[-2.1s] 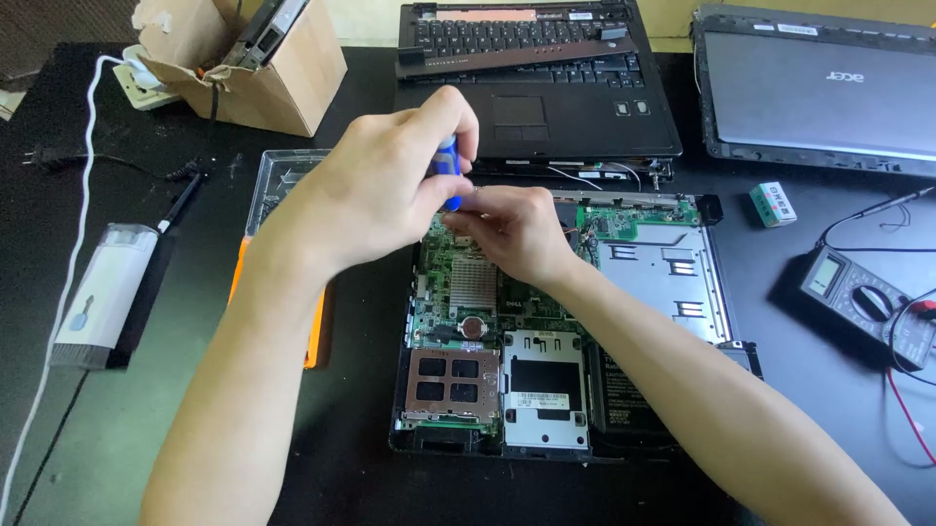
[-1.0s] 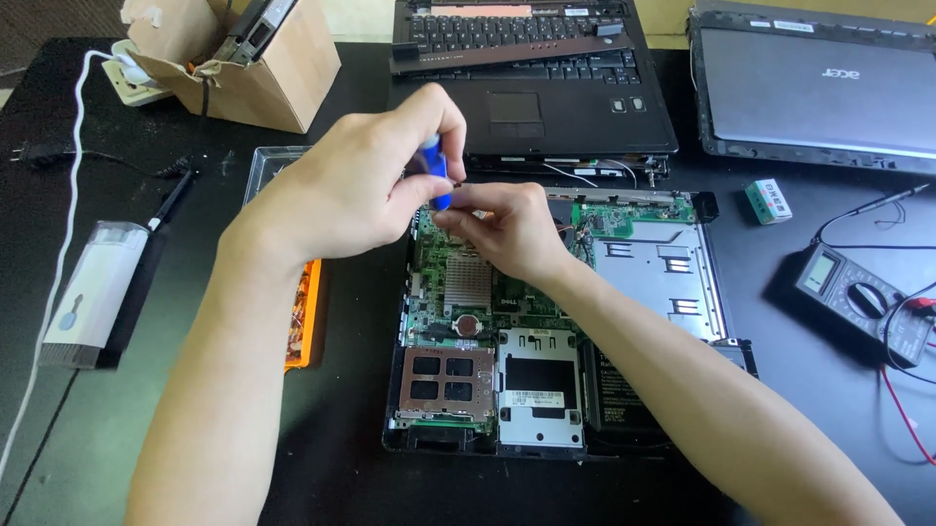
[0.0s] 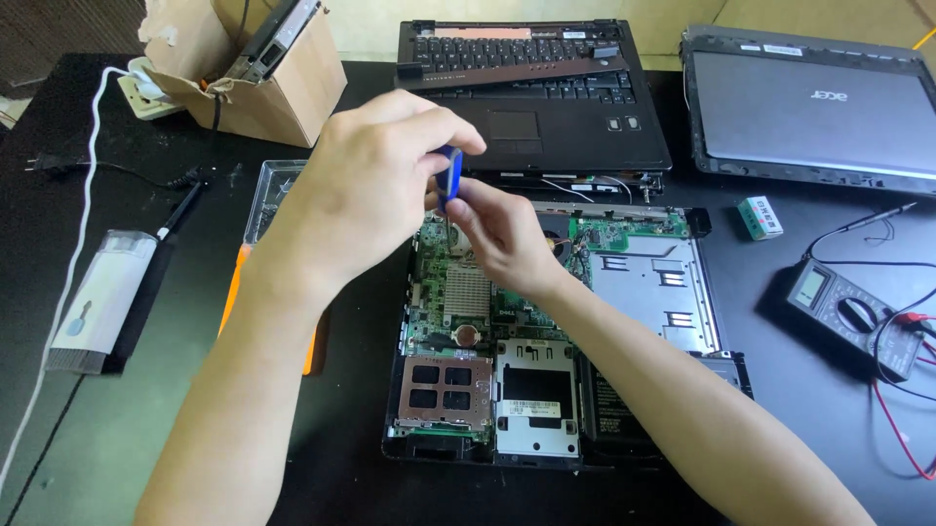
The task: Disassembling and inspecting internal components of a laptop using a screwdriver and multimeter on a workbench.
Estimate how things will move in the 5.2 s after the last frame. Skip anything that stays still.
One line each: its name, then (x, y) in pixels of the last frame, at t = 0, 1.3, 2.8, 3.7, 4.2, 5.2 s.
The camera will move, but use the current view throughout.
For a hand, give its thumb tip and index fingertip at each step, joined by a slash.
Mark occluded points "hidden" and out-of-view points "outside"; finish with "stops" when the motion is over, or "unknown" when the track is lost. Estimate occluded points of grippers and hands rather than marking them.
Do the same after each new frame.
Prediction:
blue-handled screwdriver: (449, 187) (450, 186) (457, 161) (438, 164) (447, 172) (434, 163)
left hand: (436, 159)/(475, 148) (458, 160)/(483, 130) (474, 175)/(498, 105) (469, 162)/(457, 101) (454, 166)/(480, 122) (461, 177)/(440, 125)
right hand: (450, 206)/(423, 201) (440, 219)/(437, 183) (452, 205)/(438, 188) (441, 209)/(436, 188) (452, 211)/(445, 201) (498, 247)/(475, 208)

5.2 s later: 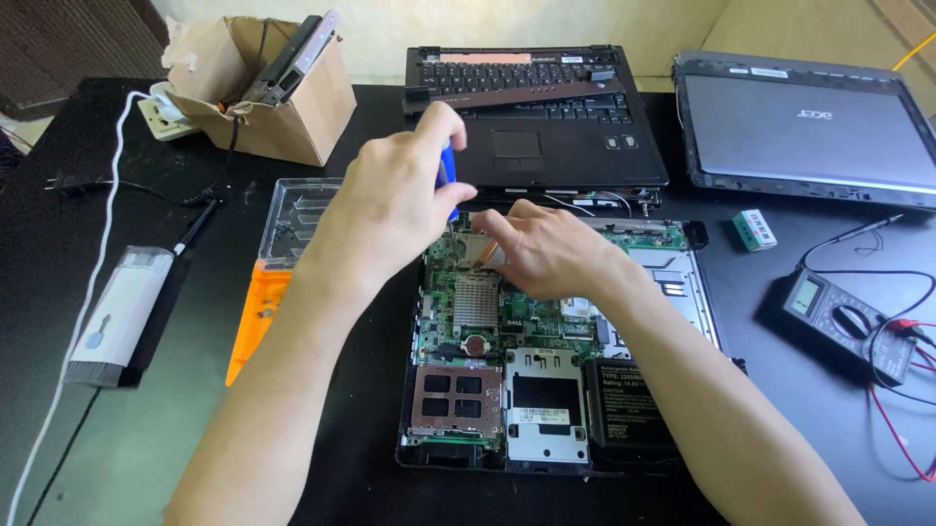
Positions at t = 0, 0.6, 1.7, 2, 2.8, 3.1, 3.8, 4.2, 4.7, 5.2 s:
blue-handled screwdriver: (448, 184) (442, 164) (462, 173) (460, 154) (455, 154) (463, 151) (453, 154) (443, 147) stops
left hand: (473, 197)/(453, 149) (465, 171)/(446, 125) (466, 186)/(484, 140) (488, 171)/(465, 121) (484, 152)/(463, 105) (477, 146)/(481, 105) (472, 135)/(474, 98) (471, 150)/(453, 101) (472, 151)/(451, 101) (452, 156)/(447, 98)
right hand: (505, 262)/(483, 225) (505, 272)/(493, 216) (512, 281)/(501, 216) (511, 280)/(503, 218) (508, 282)/(503, 219) (508, 281)/(506, 220) (503, 282)/(503, 220) (510, 285)/(507, 217) stops

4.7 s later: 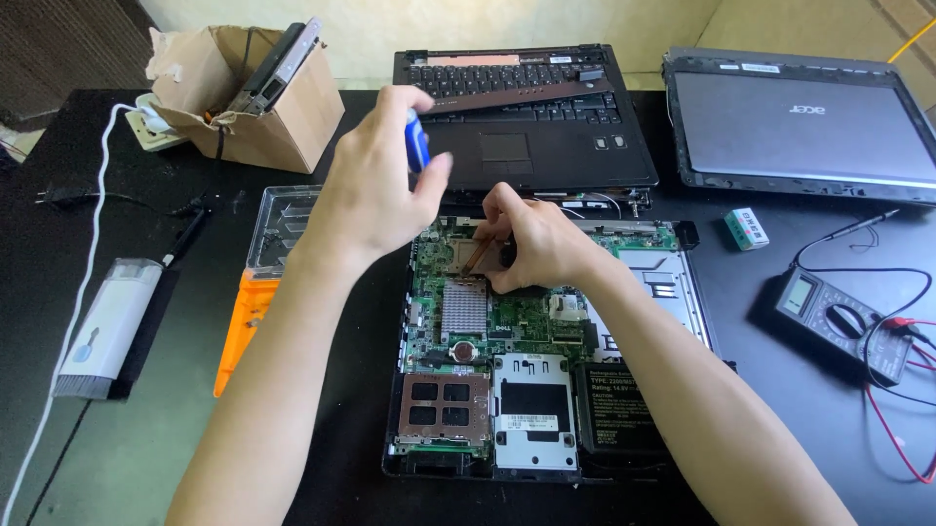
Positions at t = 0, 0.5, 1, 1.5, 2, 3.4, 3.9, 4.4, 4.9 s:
blue-handled screwdriver: (418, 155) (416, 152) (415, 153) (415, 153) (417, 157) (417, 153) (500, 196) (507, 204) (509, 197)
left hand: (450, 158)/(427, 108) (431, 163)/(424, 105) (428, 162)/(428, 108) (436, 151)/(421, 109) (432, 144)/(420, 103) (454, 145)/(409, 125) (525, 205)/(512, 167) (531, 218)/(518, 181) (526, 218)/(526, 164)
right hand: (498, 291)/(493, 223) (497, 291)/(494, 223) (497, 288)/(495, 224) (496, 287)/(494, 224) (499, 286)/(495, 223) (490, 283)/(489, 227) (519, 280)/(509, 215) (504, 279)/(516, 235) (507, 282)/(527, 214)

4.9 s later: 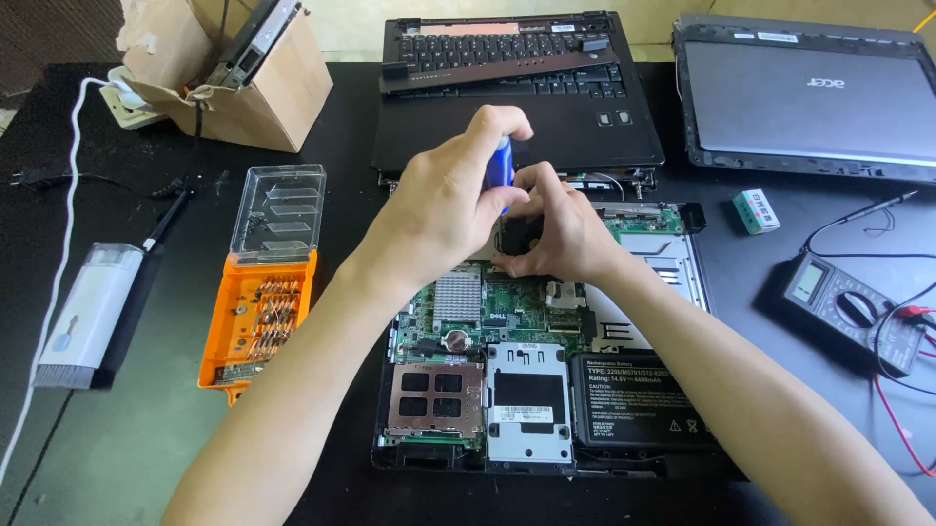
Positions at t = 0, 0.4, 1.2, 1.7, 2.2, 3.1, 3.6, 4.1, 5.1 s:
blue-handled screwdriver: (502, 175) (498, 181) (500, 180) (502, 177) (502, 178) (508, 178) (509, 176) (515, 184) (520, 166)
left hand: (520, 198)/(520, 138) (520, 181)/(517, 161) (521, 186)/(522, 151) (523, 184)/(520, 151) (524, 184)/(523, 152) (530, 190)/(528, 156) (524, 198)/(531, 145) (550, 183)/(532, 126) (536, 179)/(552, 104)
right hand: (502, 266)/(523, 194) (506, 266)/(522, 193) (532, 269)/(527, 210) (516, 266)/(521, 211) (518, 261)/(526, 220) (515, 269)/(524, 212) (514, 266)/(523, 216) (521, 263)/(525, 226) (518, 261)/(527, 216)

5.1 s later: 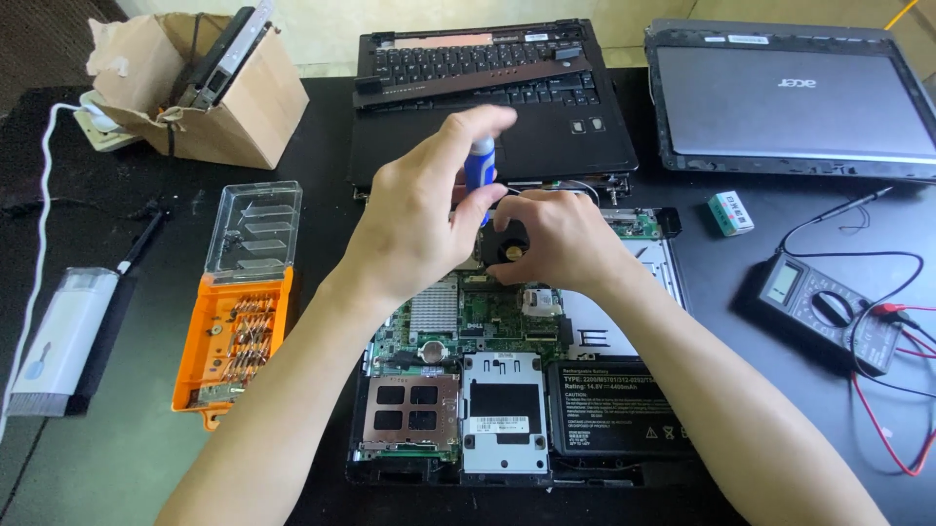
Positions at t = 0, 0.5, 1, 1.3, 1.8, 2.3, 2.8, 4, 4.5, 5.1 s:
blue-handled screwdriver: (481, 178) (477, 169) (465, 172) (462, 182) (468, 183) (469, 209) (442, 175) (451, 171) (466, 169) (456, 156)
left hand: (500, 190)/(506, 118) (489, 172)/(495, 106) (480, 183)/(490, 105) (510, 190)/(470, 147) (509, 195)/(477, 149) (473, 216)/(512, 171) (460, 187)/(456, 131) (473, 185)/(460, 125) (512, 149)/(455, 150) (504, 138)/(449, 117)

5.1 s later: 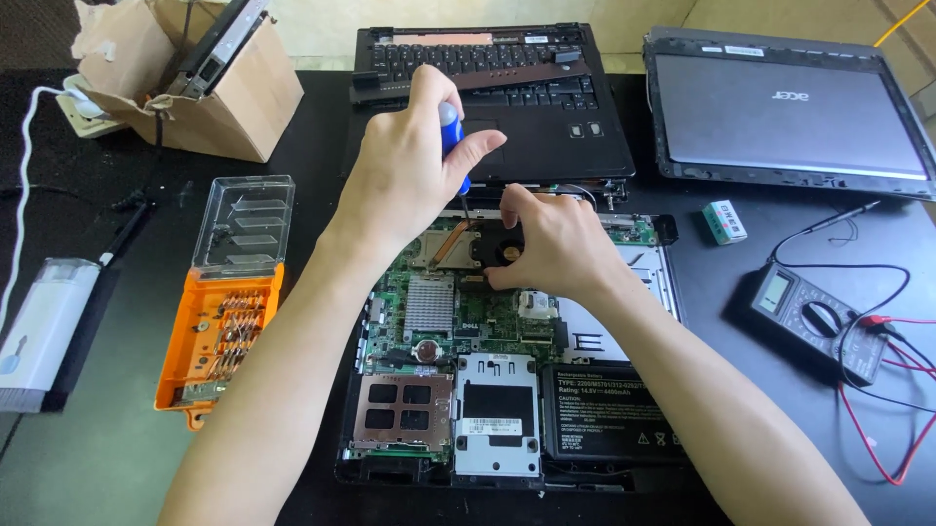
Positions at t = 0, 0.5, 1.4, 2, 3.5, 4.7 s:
blue-handled screwdriver: (455, 155) (466, 157) (472, 154) (479, 156) (456, 154) (458, 155)
left hand: (504, 138)/(448, 115) (515, 144)/(465, 118) (523, 156)/(475, 122) (504, 173)/(502, 121) (498, 144)/(466, 106) (488, 154)/(479, 101)
right hand: (488, 278)/(511, 226) (489, 279)/(512, 226) (490, 277)/(514, 227) (487, 276)/(502, 218) (488, 276)/(504, 208) (466, 267)/(459, 232)

